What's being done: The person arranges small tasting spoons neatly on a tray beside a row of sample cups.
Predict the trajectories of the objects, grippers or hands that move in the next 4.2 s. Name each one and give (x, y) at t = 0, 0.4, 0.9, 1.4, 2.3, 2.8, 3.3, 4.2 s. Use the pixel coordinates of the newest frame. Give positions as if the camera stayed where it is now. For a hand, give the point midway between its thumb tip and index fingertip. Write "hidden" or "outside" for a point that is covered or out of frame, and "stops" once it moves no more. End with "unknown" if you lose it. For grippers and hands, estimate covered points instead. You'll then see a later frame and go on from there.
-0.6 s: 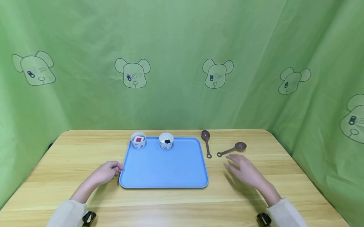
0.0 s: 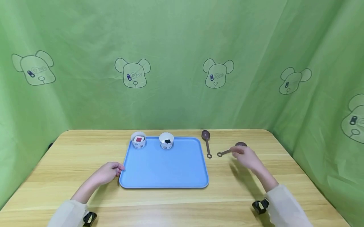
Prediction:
brown plastic spoon: (233, 149) (233, 149) (233, 149) (233, 150) (231, 149) (228, 150) (224, 147) (209, 140)
right hand: (240, 151) (242, 150) (243, 151) (240, 149) (238, 147) (237, 148) (234, 145) (219, 138)

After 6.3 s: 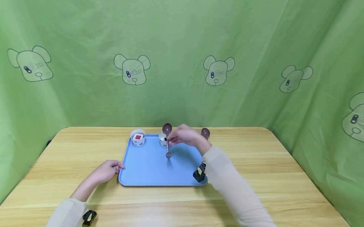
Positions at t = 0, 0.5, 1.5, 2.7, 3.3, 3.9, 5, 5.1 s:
brown plastic spoon: (168, 140) (161, 141) (152, 146) (151, 149) stops
right hand: (178, 137) (171, 140) (162, 144) (162, 149) (170, 142) (185, 137) (211, 132) (214, 133)

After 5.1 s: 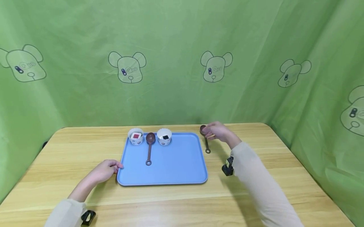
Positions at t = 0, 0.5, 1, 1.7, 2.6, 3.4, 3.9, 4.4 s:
brown plastic spoon: (205, 138) (205, 138) (206, 139) (206, 139) (207, 139) (206, 136) (201, 138) (196, 140)
right hand: (212, 130) (215, 133) (214, 136) (214, 138) (218, 138) (217, 136) (211, 137) (207, 139)

